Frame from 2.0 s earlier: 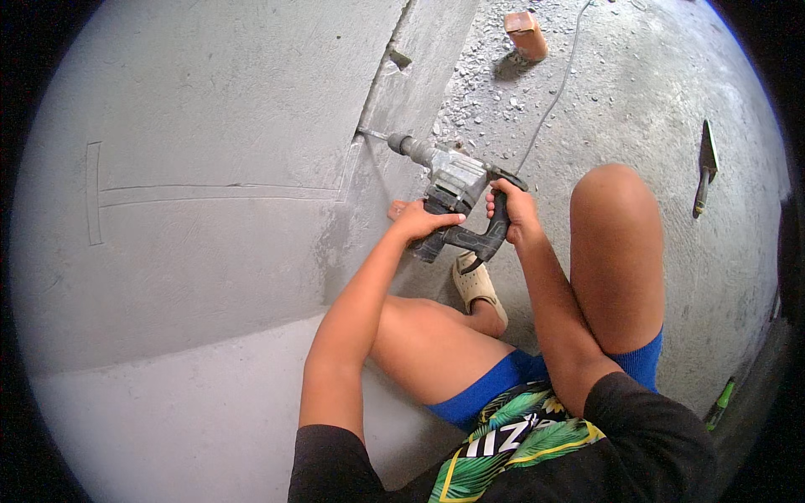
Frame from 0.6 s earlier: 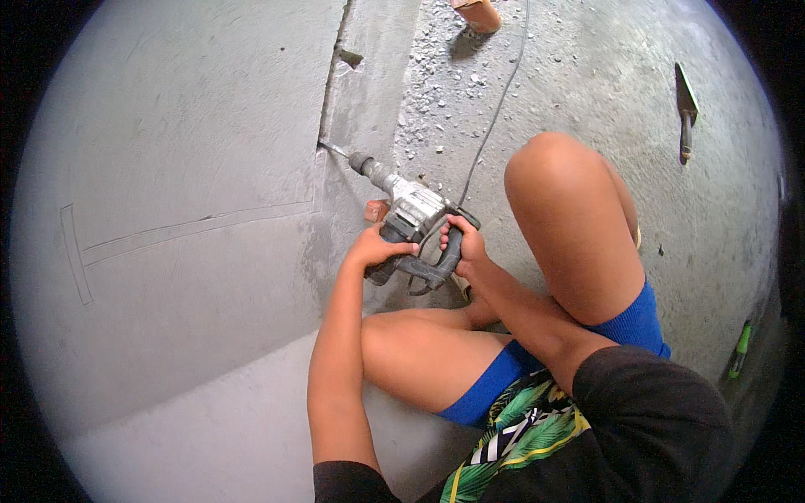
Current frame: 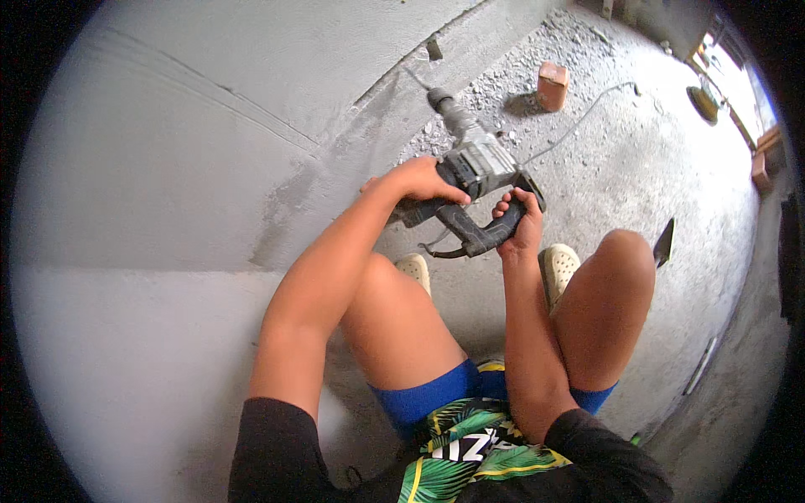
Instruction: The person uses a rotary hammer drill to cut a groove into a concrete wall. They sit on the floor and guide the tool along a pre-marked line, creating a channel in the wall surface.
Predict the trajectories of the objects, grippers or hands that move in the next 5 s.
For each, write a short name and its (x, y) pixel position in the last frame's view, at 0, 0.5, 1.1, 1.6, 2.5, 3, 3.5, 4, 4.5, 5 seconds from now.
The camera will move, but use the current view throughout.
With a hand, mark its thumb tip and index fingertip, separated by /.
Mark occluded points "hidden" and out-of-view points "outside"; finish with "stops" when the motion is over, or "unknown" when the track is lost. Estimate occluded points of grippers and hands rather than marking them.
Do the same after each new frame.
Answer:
grey and black rotary hammer drill: (475, 171) (416, 185) (414, 233) (423, 288) (417, 237) (409, 228) (403, 206) (373, 223) (409, 211) (428, 215)
left hand: (461, 204)/(442, 187) (410, 222)/(402, 204) (409, 286)/(389, 259) (416, 354)/(372, 288) (403, 280)/(373, 244) (398, 269)/(373, 247) (395, 251)/(368, 222) (362, 264)/(348, 250) (400, 258)/(382, 240) (417, 266)/(394, 237)
right hand: (520, 188)/(513, 191) (458, 194)/(456, 199) (470, 237)/(466, 244) (489, 297)/(481, 300) (462, 253)/(458, 264) (452, 245)/(450, 255) (468, 208)/(457, 226) (460, 223)/(426, 249) (505, 205)/(470, 231) (513, 210)/(485, 242)

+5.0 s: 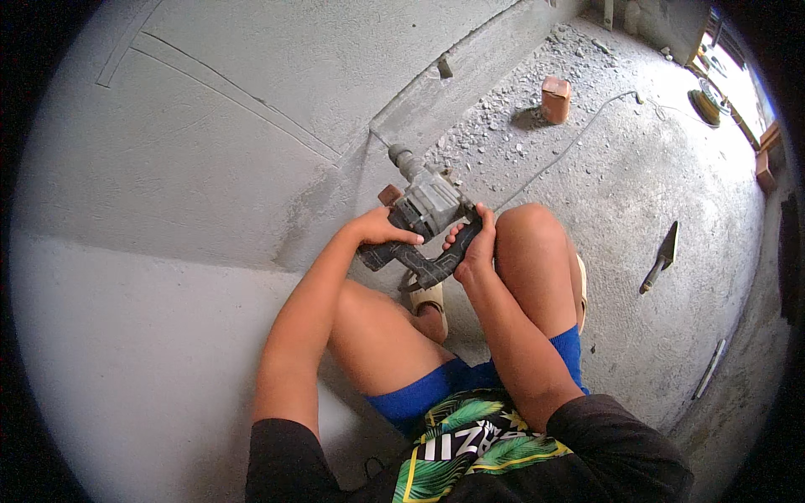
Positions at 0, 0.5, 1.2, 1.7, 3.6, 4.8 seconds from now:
grey and black rotary hammer drill: (426, 209) (435, 204) (437, 201) (435, 197) (454, 213) (460, 227)
left hand: (419, 242)/(405, 226) (423, 241)/(411, 224) (428, 238)/(413, 219) (424, 234)/(407, 212) (446, 249)/(430, 229) (451, 261)/(434, 245)
right hand: (483, 202)/(465, 225) (492, 202)/(472, 225) (493, 199)/(473, 220) (493, 197)/(472, 217) (517, 203)/(494, 224) (531, 215)/(507, 234)

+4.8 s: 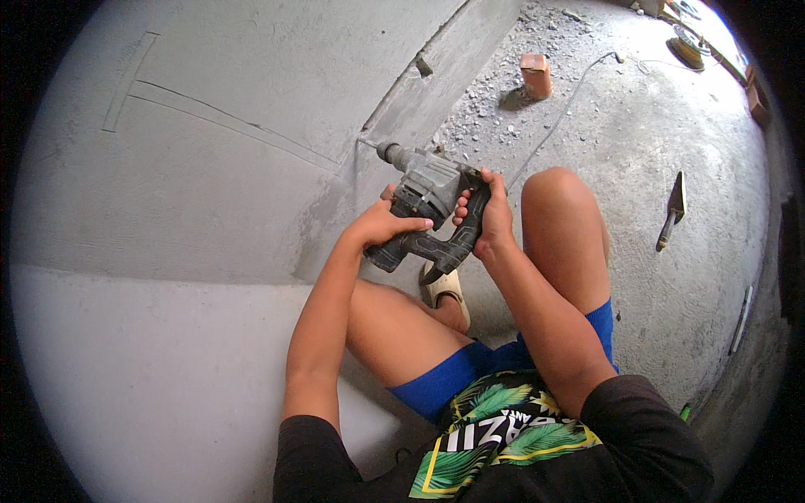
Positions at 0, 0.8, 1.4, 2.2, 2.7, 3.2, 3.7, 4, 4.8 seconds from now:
grey and black rotary hammer drill: (428, 194) (422, 181) (416, 167) (451, 179) (453, 175) (488, 180) (485, 168) stops
left hand: (426, 225)/(414, 217) (423, 212)/(415, 204) (419, 200)/(408, 192) (451, 208)/(432, 199) (456, 193)/(431, 178) (492, 204)/(461, 198) (487, 188)/(453, 179) (487, 185)/(449, 173) (494, 176)/(455, 165)
right hand: (488, 168)/(470, 191) (472, 162)/(460, 184) (456, 143)/(452, 164) (502, 171)/(488, 191) (503, 168)/(490, 182) (543, 179)/(522, 189) (527, 173)/(516, 183) (518, 178)/(506, 186) (517, 179)/(507, 185)

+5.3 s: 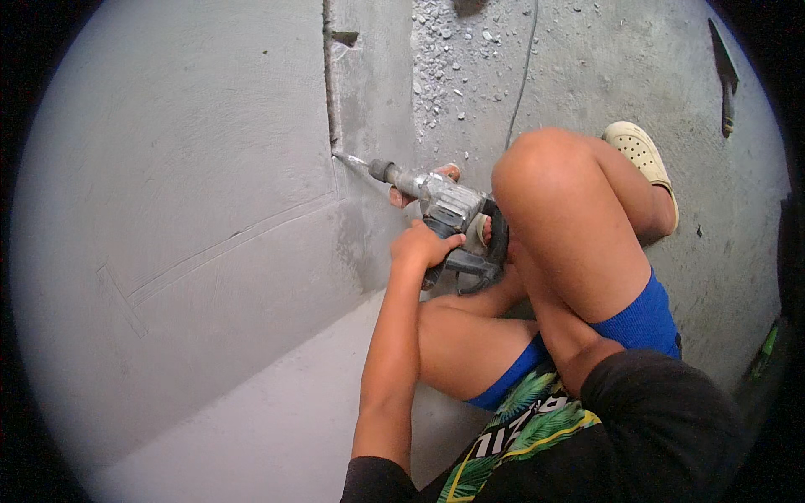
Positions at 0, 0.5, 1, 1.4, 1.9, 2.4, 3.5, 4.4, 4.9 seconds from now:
grey and black rotary hammer drill: (452, 213) (444, 197) (444, 209) (429, 216) (436, 207) (435, 221) (393, 276) (399, 256) (392, 256)
left hand: (463, 240)/(415, 229) (456, 223)/(409, 216) (453, 239)/(404, 227) (437, 246)/(393, 232) (445, 237)/(403, 224) (438, 259)/(406, 238) (414, 299)/(405, 276) (416, 284)/(403, 261) (414, 279)/(403, 259)

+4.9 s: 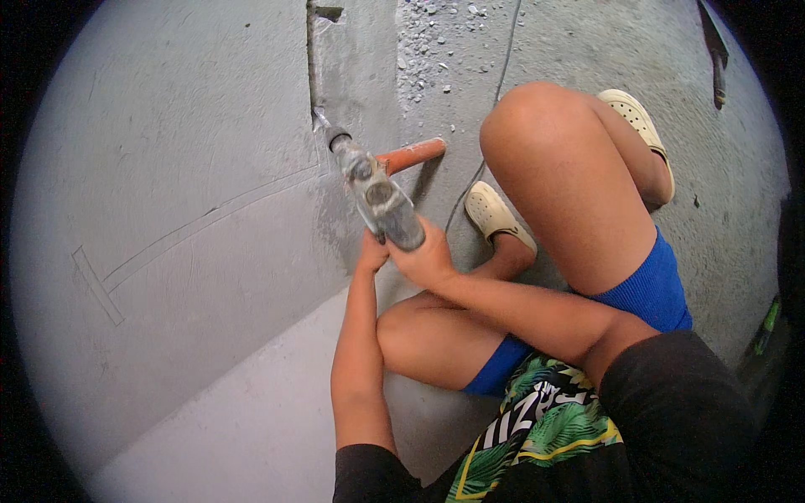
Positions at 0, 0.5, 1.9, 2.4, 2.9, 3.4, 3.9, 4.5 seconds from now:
grey and black rotary hammer drill: (379, 201) (423, 181) (336, 235) (339, 241) (340, 244) (385, 392) (456, 424) (448, 435)
left hand: (405, 233)/(392, 212) (441, 216)/(426, 196) (373, 258)/(366, 239) (389, 264)/(376, 237) (393, 270)/(379, 238) (421, 385)/(423, 340) (479, 430)/(496, 413) (462, 433)/(480, 419)
right hand: (387, 239)/(399, 223) (447, 164)/(449, 183) (334, 233)/(350, 244) (331, 279)/(351, 264) (338, 286)/(358, 269) (312, 432)/(352, 401) (381, 426)/(413, 399) (384, 440)/(408, 432)

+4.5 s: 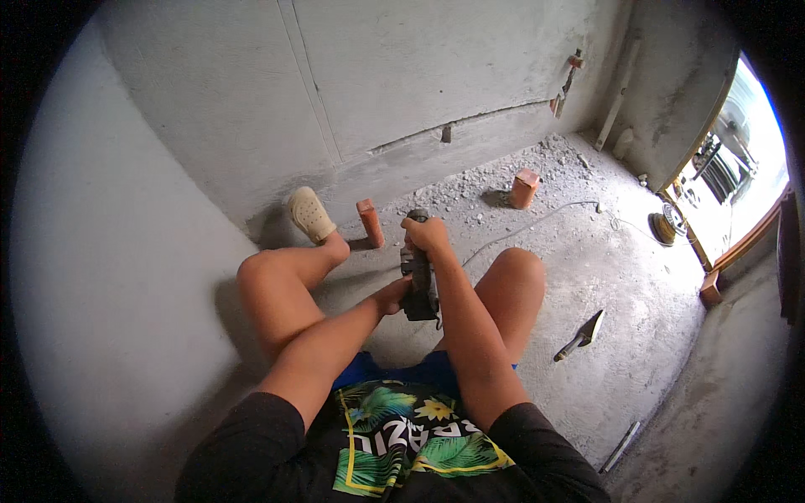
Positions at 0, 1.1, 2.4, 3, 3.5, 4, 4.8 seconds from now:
grey and black rotary hammer drill: (418, 264) (403, 201) (492, 117) (500, 114) (494, 125) (427, 194) (348, 238)
left hand: (420, 274)/(430, 279) (409, 209)/(417, 215) (493, 129)/(487, 132) (497, 126)/(491, 127) (497, 138)/(491, 144) (430, 198)/(436, 209) (349, 240)/(370, 246)
right hand: (402, 221)/(409, 236) (405, 167)/(409, 176) (511, 115)/(512, 118) (520, 114)/(517, 116) (510, 115)/(508, 123) (428, 166)/(435, 178) (338, 214)/(347, 222)

